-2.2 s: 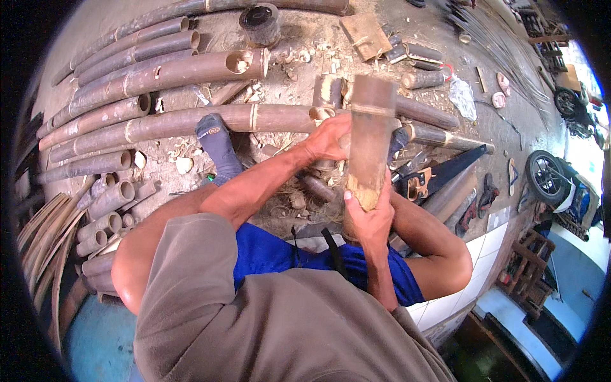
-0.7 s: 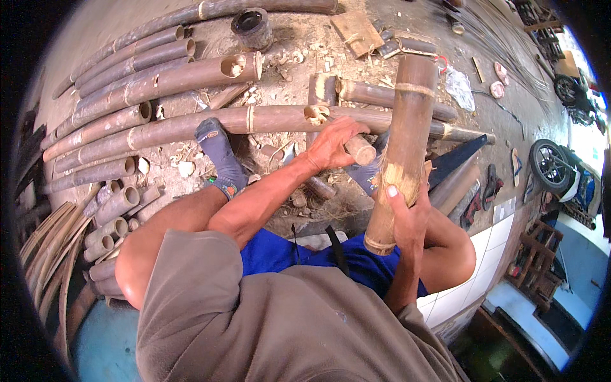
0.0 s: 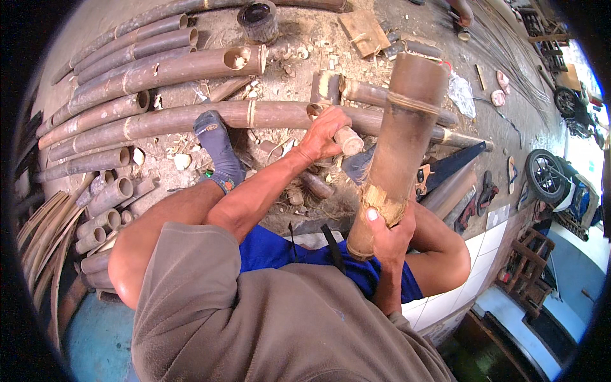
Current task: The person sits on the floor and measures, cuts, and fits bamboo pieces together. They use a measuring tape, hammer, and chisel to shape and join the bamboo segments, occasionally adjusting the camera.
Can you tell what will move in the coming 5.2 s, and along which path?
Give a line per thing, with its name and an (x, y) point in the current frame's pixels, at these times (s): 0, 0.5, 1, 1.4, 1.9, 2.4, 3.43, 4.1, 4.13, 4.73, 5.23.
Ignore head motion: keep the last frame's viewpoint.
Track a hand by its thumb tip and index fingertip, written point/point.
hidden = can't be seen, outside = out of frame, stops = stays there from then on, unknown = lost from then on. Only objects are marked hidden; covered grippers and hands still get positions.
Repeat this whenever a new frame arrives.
thick bamboo mallet with frayed middle: (396, 162) (427, 144) (387, 119) (363, 112) (400, 142) (398, 171) (427, 121) (399, 160) (399, 160) (400, 152) (365, 122)
wooden-handled chisel: (339, 133) (336, 122) (334, 104) (327, 96) (347, 129) (352, 137) (347, 107) (349, 132) (349, 132) (347, 124) (334, 106)
left hand: (349, 143)/(349, 126) (351, 130)/(346, 113) (349, 110)/(344, 98) (345, 102)/(342, 86) (359, 131)/(349, 117) (363, 147)/(359, 132) (361, 121)/(356, 101) (359, 144)/(356, 125) (358, 143)/(354, 124) (359, 134)/(355, 114) (357, 112)/(351, 99)
right hand: (367, 209)/(402, 175) (355, 181)/(397, 150) (368, 154)/(410, 122) (362, 136)/(391, 101) (381, 165)/(414, 137) (381, 200)/(409, 171) (384, 146)/(423, 125) (383, 193)/(410, 167) (381, 193)/(409, 166) (382, 192)/(414, 164) (360, 152)/(393, 119)

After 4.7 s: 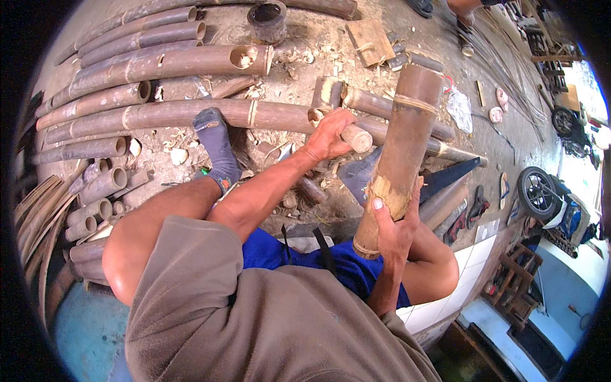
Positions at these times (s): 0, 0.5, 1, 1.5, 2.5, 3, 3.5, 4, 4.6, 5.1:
thick bamboo mallet with frayed middle: (398, 164) (366, 132) (398, 140) (380, 121) (366, 168) (300, 206) (285, 224) stops
wooden-handled chisel: (347, 132) (335, 113) (350, 138) (337, 99) (279, 58) (295, 70) stops
left hand: (357, 142)/(355, 122) (357, 121)/(352, 107) (362, 147)/(358, 133) (355, 107)/(354, 92) (302, 63)/(306, 68) (301, 76)/(293, 61) outside (308, 103)/(304, 65) (322, 88)/(308, 55) (329, 81)/(313, 56)
right hand: (376, 201)/(409, 176) (358, 161)/(392, 130) (383, 165)/(418, 139) (369, 140)/(404, 111) (353, 201)/(383, 166) (311, 207)/(321, 183) (398, 289)/(396, 285) (342, 292)/(353, 285) (345, 281)/(354, 274) (345, 258)/(354, 250)

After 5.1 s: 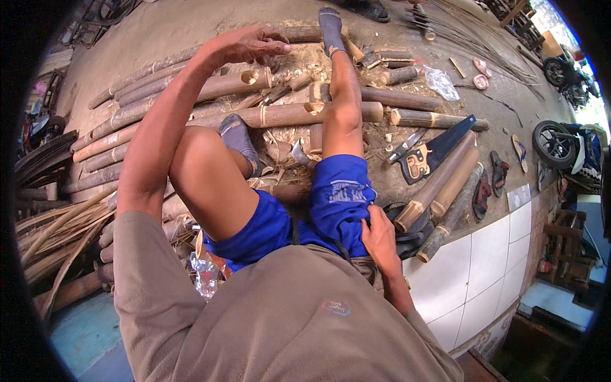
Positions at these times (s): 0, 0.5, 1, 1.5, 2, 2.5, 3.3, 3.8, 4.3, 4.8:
medium-length dark bamboo tube: (384, 97) (384, 97) (384, 97) (384, 97) (384, 97) (384, 97) (387, 102) (365, 81) (287, 38) (305, 50)
left hand: (290, 50)/(284, 49) (286, 48)/(285, 45) (283, 55)/(281, 53) (279, 59)/(273, 57) (276, 69)/(274, 61) (285, 109)/(287, 91) (286, 139)/(287, 112) (322, 65)/(321, 67) (309, 32)/(286, 24) (330, 65)/(300, 47)
right hand: (362, 220)/(369, 209) (351, 219)/(358, 215) (350, 237)/(357, 231) (369, 211)/(372, 211) (477, 209)/(476, 204) (410, 130)/(414, 124) (373, 86)/(380, 97) (340, 96)/(358, 92) (356, 143)/(370, 124) (360, 144)/(372, 128)

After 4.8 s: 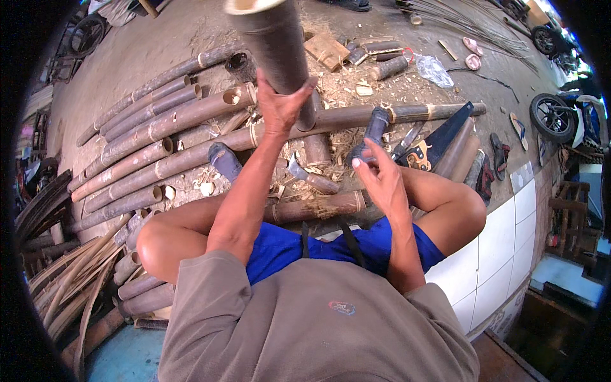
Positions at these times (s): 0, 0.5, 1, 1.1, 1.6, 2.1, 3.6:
medium-length dark bamboo tube: (284, 67) (302, 67) (308, 68) (297, 68) (309, 71) (302, 65) (363, 77)
left hand: (315, 81)/(279, 63) (331, 84)/(294, 64) (327, 98)/(302, 75) (320, 99)/(296, 80) (326, 113)/(302, 93) (317, 98)/(298, 84) (297, 131)/(281, 121)
right hand: (357, 162)/(368, 141) outside outside outside outside (312, 108)/(332, 80) (313, 188)/(328, 186)

